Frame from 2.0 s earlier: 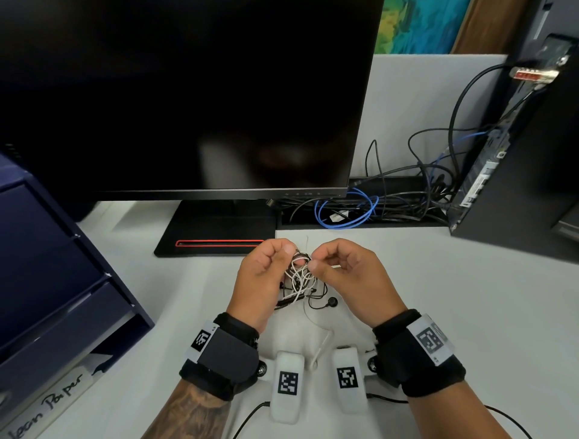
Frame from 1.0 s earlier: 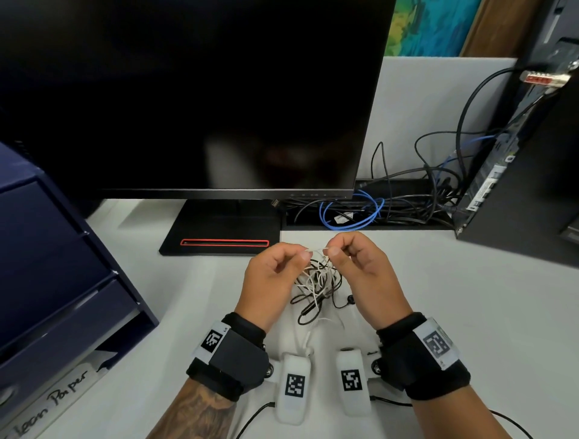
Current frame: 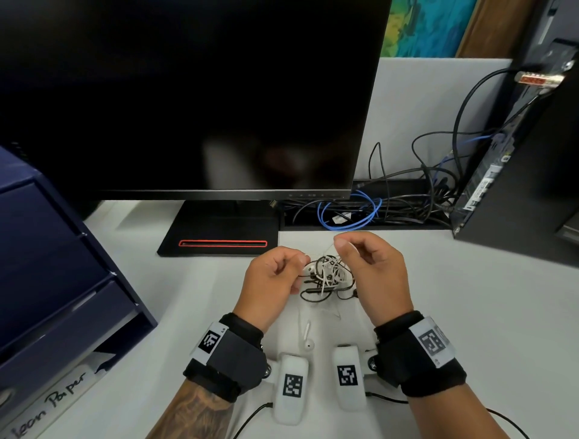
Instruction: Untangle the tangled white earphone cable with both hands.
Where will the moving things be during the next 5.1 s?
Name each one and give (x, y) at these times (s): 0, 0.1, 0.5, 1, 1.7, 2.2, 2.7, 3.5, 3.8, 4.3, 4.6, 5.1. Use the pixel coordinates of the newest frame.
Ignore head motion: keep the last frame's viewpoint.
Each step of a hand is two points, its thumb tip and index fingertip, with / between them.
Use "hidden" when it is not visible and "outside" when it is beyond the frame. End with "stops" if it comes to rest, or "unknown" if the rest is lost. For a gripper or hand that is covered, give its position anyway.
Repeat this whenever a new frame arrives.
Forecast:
tangled white and black earphones: (327, 274) (326, 272) (325, 272) (307, 268) (314, 263) (311, 266) (306, 259) (302, 261) (305, 257) (302, 276) (290, 268) (300, 262)
left hand: (300, 257)/(307, 264) (294, 256)/(301, 264) (292, 255)/(301, 263) (267, 239)/(278, 247) (293, 249)/(296, 247) (295, 244)/(296, 240) (272, 251)/(274, 234) (283, 249)/(286, 239) (277, 247)/(278, 232) (272, 249)/(280, 243) (266, 230)/(286, 243) (251, 224)/(295, 223)
right hand: (341, 242)/(337, 242) (351, 237)/(347, 239) (355, 248)/(354, 247) (350, 241)/(345, 252) (332, 256)/(329, 238) (345, 258)/(331, 253) (359, 258)/(352, 241) (351, 241)/(351, 239) (362, 240)/(363, 235) (363, 236)/(365, 237) (348, 242)/(343, 243) (318, 259)/(313, 258)

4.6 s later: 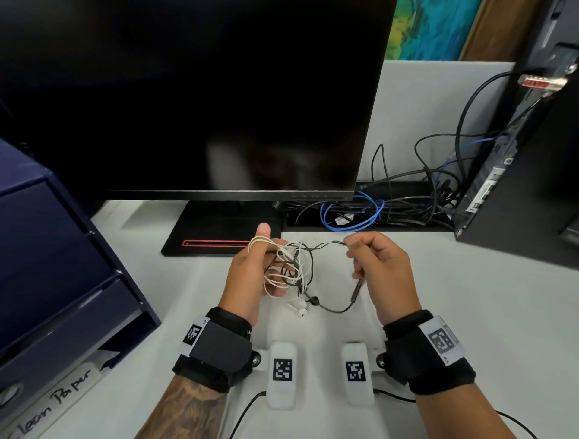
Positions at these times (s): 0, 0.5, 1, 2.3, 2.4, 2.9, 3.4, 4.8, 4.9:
tangled white and black earphones: (293, 268) (303, 262) (305, 263) (313, 260) (312, 259) (327, 268) (319, 261) (312, 283) (314, 279)
left hand: (269, 230)/(290, 243) (255, 223)/(298, 224) (287, 230)/(313, 230) (298, 255)/(301, 248) (292, 254)/(296, 248) (283, 247)/(289, 240) (291, 247)/(294, 249) (293, 249)/(300, 238) (294, 250)/(300, 240)
right hand: (351, 243)/(345, 244) (321, 260)/(316, 258) (318, 265)/(321, 270) (326, 257)/(320, 250) (331, 252)/(325, 250) (352, 236)/(347, 240) (355, 236)/(349, 247) (313, 262)/(310, 265) (315, 268)/(318, 269)

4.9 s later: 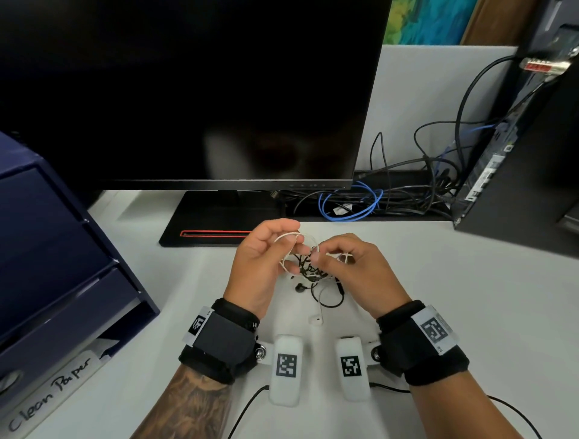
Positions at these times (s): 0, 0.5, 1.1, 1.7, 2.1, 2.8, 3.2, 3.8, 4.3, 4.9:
tangled white and black earphones: (312, 268) (327, 258) (310, 270) (314, 282) (317, 271) (309, 277) (307, 274) (313, 275) (321, 276) (308, 259)
left hand: (291, 239)/(298, 229) (286, 241)/(290, 231) (272, 227)/(275, 218) (263, 218)/(282, 231) (282, 221)/(285, 205) (288, 225)/(287, 202) (290, 227)/(282, 201) (292, 261)/(301, 242) (307, 249)/(301, 218) (293, 247)/(296, 244)
right hand: (313, 257)/(315, 258) (361, 224)/(362, 229) (356, 218)/(345, 243) (336, 234)/(332, 243) (350, 229)/(366, 228) (312, 257)/(313, 248) (309, 260)/(310, 266) (357, 220)/(343, 223) (357, 220)/(343, 218) (343, 231)/(340, 222)

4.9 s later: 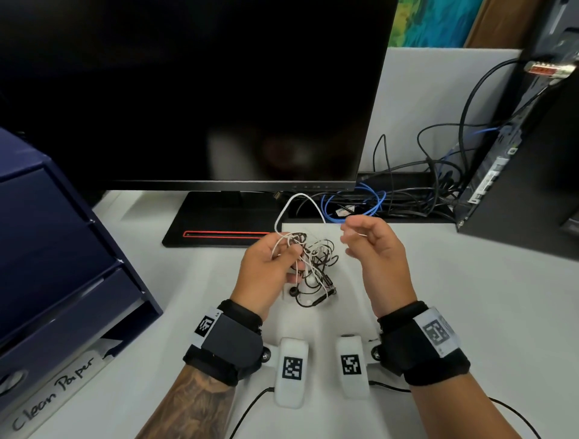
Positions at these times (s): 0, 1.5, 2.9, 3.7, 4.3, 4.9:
tangled white and black earphones: (311, 261) (302, 247) (309, 251) (311, 254) (308, 240) (313, 245)
left hand: (296, 248)/(299, 246) (288, 236)/(296, 229) (293, 236)/(295, 241) (284, 231)/(293, 235) (287, 228)/(295, 228) (299, 235)/(314, 234)
right hand: (346, 233)/(344, 224) (321, 268)/(306, 253) (324, 242)/(318, 247) (344, 232)/(340, 231) (323, 245)/(329, 246) (318, 251)/(323, 251)

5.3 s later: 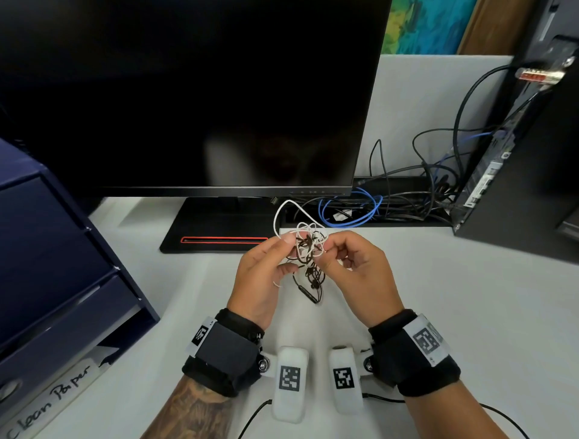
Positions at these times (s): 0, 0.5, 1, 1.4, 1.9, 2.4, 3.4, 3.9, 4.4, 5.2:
tangled white and black earphones: (308, 252) (302, 267) (303, 274) (313, 271) (311, 271) (308, 269) (294, 267) (289, 261) (308, 257) (323, 272)
left hand: (291, 236)/(305, 233) (295, 246)/(299, 237) (307, 248)/(303, 250) (302, 251)/(303, 252) (303, 249)/(299, 250) (296, 256)/(295, 249) (272, 222)/(291, 227) (256, 218)/(293, 223) (260, 227)/(282, 233) (314, 252)/(312, 241)
right hand: (318, 258)/(323, 254) (333, 240)/(333, 246) (321, 248)/(318, 250) (349, 237)/(348, 242) (328, 237)/(327, 239) (327, 244)/(324, 237) (326, 243)/(320, 243) (306, 268)/(307, 260) (354, 229)/(357, 233) (335, 239)/(331, 235)

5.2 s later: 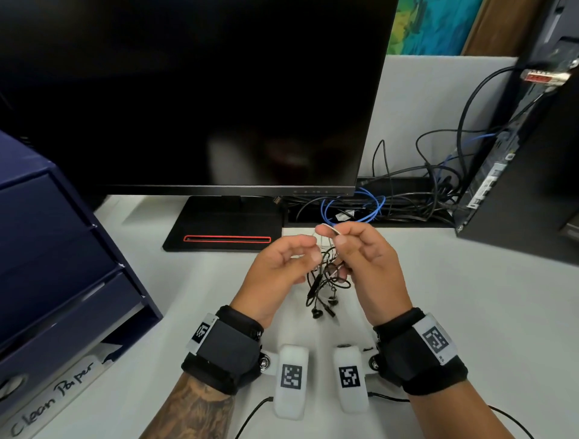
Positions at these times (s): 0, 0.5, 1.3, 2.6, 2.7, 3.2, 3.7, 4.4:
tangled white and black earphones: (326, 272) (317, 263) (326, 260) (317, 273) (312, 269) (300, 257) (309, 261) (310, 271)
left hand: (318, 251)/(315, 240) (286, 244)/(295, 246) (230, 233)/(237, 227) (308, 256)/(315, 260) (298, 247)/(303, 258) (292, 242)/(286, 249) (305, 250)/(304, 260) (300, 252)/(301, 251)
right hand: (338, 238)/(335, 234) (360, 235)/(353, 229) (405, 222)/(400, 212) (335, 234)/(328, 233) (352, 230)/(347, 223) (352, 238)/(355, 229) (316, 257)/(320, 251) (324, 262)/(327, 265)

